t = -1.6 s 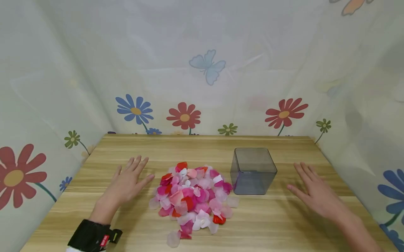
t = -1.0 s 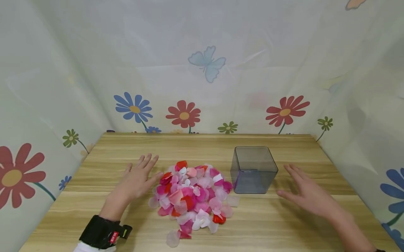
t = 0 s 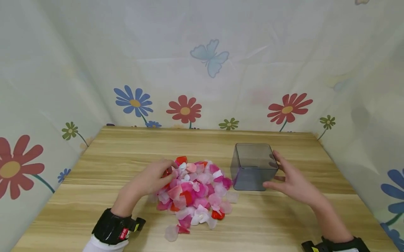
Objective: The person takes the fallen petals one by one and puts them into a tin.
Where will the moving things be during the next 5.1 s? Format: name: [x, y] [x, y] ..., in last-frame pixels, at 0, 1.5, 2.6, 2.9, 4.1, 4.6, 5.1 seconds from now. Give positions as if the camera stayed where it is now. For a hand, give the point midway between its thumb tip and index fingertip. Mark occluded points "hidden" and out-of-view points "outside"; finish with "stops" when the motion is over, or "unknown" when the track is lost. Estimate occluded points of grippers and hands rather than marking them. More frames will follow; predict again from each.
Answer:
bunch of bright pink and white petals: [175, 192] hidden hidden hidden hidden [184, 192] [189, 188]
left hand: [182, 172] [193, 187] [191, 190] [192, 189] [191, 192] [191, 189] [194, 185]

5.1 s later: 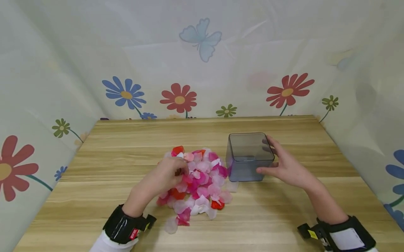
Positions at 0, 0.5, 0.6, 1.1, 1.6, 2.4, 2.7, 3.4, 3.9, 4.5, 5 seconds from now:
bunch of bright pink and white petals: [187, 179] [192, 175] [194, 174] [203, 167] [214, 159] [231, 155] [237, 152] [243, 155] [244, 171] stops
left hand: [192, 176] [198, 171] [199, 170] [207, 162] [216, 153] [232, 149] [237, 146] [244, 148] [246, 152] [239, 155] [220, 157]
right hand: [262, 150] [262, 150] [262, 150] [262, 152] [260, 155] [257, 159] stops

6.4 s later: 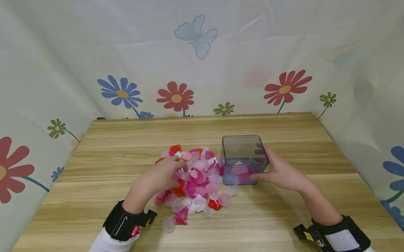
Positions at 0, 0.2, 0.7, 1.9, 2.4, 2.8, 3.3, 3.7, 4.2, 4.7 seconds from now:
bunch of pale pink and red petals: hidden hidden hidden hidden hidden [180, 176] [182, 172] [184, 168] [190, 162] [197, 155]
left hand: [188, 177] [187, 178] [187, 181] [186, 178] [186, 177] [188, 176] [189, 171] [191, 167] [198, 161] [204, 152]

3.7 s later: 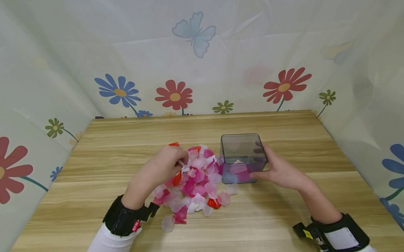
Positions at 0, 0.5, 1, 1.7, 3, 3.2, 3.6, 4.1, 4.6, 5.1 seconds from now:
bunch of pale pink and red petals: [182, 167] [189, 161] [195, 154] [207, 144] [235, 150] [234, 152] [236, 151] [233, 172] stops
left hand: [190, 166] [197, 161] [203, 151] [214, 142] [239, 146] [240, 148] [240, 149] [242, 150] [234, 145] [217, 142]

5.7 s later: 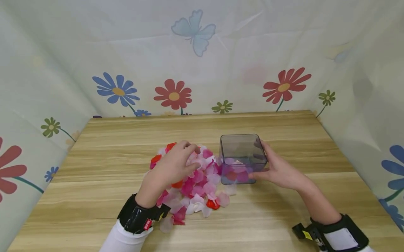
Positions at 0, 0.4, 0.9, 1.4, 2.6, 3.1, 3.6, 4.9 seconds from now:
bunch of pink petals: hidden hidden hidden hidden [193, 170] [193, 168] [192, 167] [200, 159]
left hand: [203, 160] [202, 175] [201, 180] [198, 178] [200, 173] [200, 171] [200, 170] [207, 158]

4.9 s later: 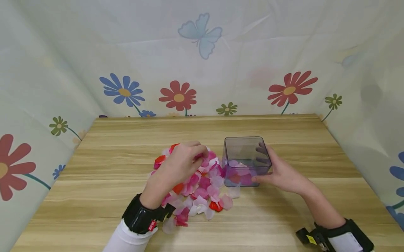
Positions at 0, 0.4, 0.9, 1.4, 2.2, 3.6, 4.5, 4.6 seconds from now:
bunch of pink petals: [204, 160] [208, 159] [211, 156] [220, 152] [237, 152] [237, 174] stops
left hand: [211, 160] [213, 157] [216, 154] [226, 150] [242, 150] [249, 155] [232, 149] [229, 148]

